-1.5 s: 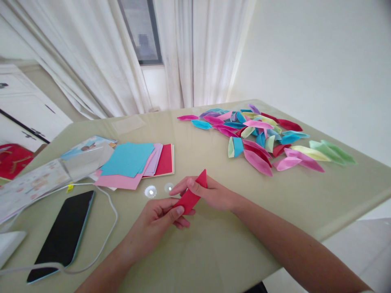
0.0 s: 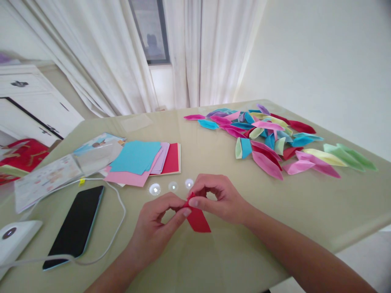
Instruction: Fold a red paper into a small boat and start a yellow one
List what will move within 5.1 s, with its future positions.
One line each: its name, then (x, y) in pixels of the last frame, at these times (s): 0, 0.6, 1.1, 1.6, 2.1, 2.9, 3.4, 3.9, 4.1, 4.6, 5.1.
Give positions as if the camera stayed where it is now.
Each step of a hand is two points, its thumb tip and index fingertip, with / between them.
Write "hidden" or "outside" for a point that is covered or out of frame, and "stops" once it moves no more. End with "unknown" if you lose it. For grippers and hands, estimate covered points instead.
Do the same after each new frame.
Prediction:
red paper boat: (197, 216) (184, 198) (195, 195) (192, 195) (190, 197) (182, 193) (237, 133) (237, 133) (237, 133) (236, 133) (201, 159)
left hand: (187, 209)/(190, 211) (183, 198)/(186, 193) (184, 199)/(186, 194) (181, 202)/(188, 193) (181, 202)/(186, 191) (169, 186)/(171, 185) (151, 174)/(148, 165) (150, 180)/(151, 173) (148, 180)/(153, 174) (155, 183)/(160, 177) (170, 186)/(167, 166)
right hand: (189, 204)/(189, 201) (191, 201)/(186, 194) (193, 203)/(187, 198) (186, 205)/(184, 200) (185, 202)/(184, 203) (188, 193)/(187, 195) (211, 152)/(213, 147) (206, 161)/(203, 158) (203, 162)/(202, 160) (240, 139)/(245, 135) (216, 163)/(214, 154)

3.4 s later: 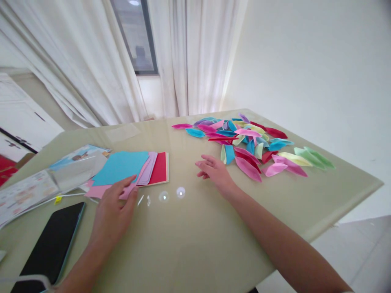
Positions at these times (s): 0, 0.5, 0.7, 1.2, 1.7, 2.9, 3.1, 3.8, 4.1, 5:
red paper boat: (221, 140) (221, 140) (221, 140) (221, 140) (188, 167) (182, 203) (191, 162) (202, 138) stops
left hand: (138, 185)/(135, 176) (137, 191)/(138, 184) (134, 192)/(140, 185) (141, 194)/(147, 188) (157, 196)/(153, 176) (165, 206)/(166, 199) (156, 194)/(156, 178) (143, 190)/(145, 189) (130, 186)/(132, 183) (146, 183)/(144, 183)
right hand: (197, 160)/(199, 155) (193, 169)/(191, 166) (190, 170)/(189, 167) (224, 146)/(229, 142) (202, 170)/(201, 162) (196, 195)/(200, 192) (207, 168)/(203, 168) (197, 171)/(193, 168) (174, 188)/(170, 181) (170, 184)/(169, 176)

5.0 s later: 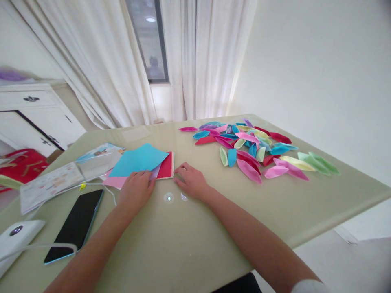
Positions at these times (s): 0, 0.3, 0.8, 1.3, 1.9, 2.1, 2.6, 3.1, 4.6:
yellow paper sheet: hidden hidden hidden (162, 166) (161, 167) (162, 167) (167, 168) (167, 169) (179, 172)
left hand: (154, 177)/(152, 178) (151, 173)/(148, 174) (169, 174)/(166, 174) (160, 162)/(158, 169) (163, 165)/(158, 173) (163, 166)/(157, 174) (163, 168)/(168, 170) (166, 170)/(166, 174) (159, 189)/(169, 192)
right hand: (174, 179)/(174, 173) (174, 179)/(174, 173) (174, 180)/(173, 172) (174, 180)/(173, 172) (173, 180)/(171, 174) (174, 180)/(171, 174) (173, 180)/(170, 176) (173, 180)/(170, 177) (194, 166)/(185, 161)

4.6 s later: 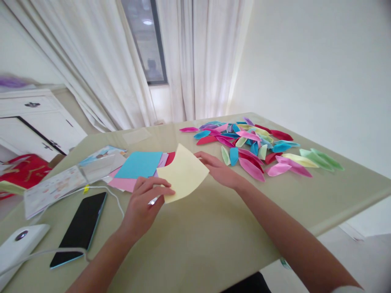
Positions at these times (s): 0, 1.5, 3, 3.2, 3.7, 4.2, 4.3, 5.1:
yellow paper sheet: (182, 173) (183, 193) (182, 196) (183, 194) (183, 193) (183, 192) (183, 192) (178, 180)
left hand: (162, 190)/(173, 194) (168, 200)/(171, 191) (166, 192)/(168, 195) (167, 191)/(168, 195) (165, 193)/(164, 198) (167, 194)/(164, 195) (167, 195)/(164, 194) (160, 188)/(160, 191)
right hand: (197, 167)/(188, 162) (192, 185)/(202, 190) (191, 184)/(196, 184) (192, 179)/(197, 185) (194, 177)/(197, 183) (195, 177)/(194, 179) (195, 177)/(194, 178) (208, 169)/(193, 170)

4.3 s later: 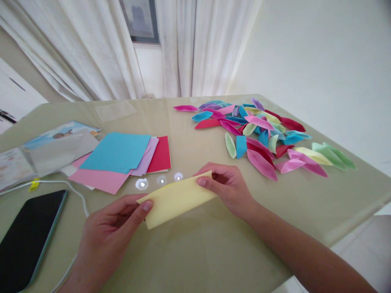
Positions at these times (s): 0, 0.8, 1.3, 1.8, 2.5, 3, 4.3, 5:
yellow paper sheet: (179, 199) (172, 181) (191, 195) (152, 168) (163, 187) (151, 185) (157, 176) (160, 184)
left hand: (155, 202)/(151, 197) (144, 192)/(145, 193) (152, 209)/(156, 206) (125, 188)/(125, 189) (135, 186)/(138, 183) (92, 189)/(128, 187) (141, 193)/(141, 180) (146, 201)/(148, 182)
right hand: (197, 180)/(195, 179) (219, 171)/(194, 166) (172, 200)/(138, 202) (227, 148)/(202, 149) (179, 176)/(180, 185) (177, 182)/(183, 196) (188, 162)/(195, 180) (186, 183)/(186, 170)

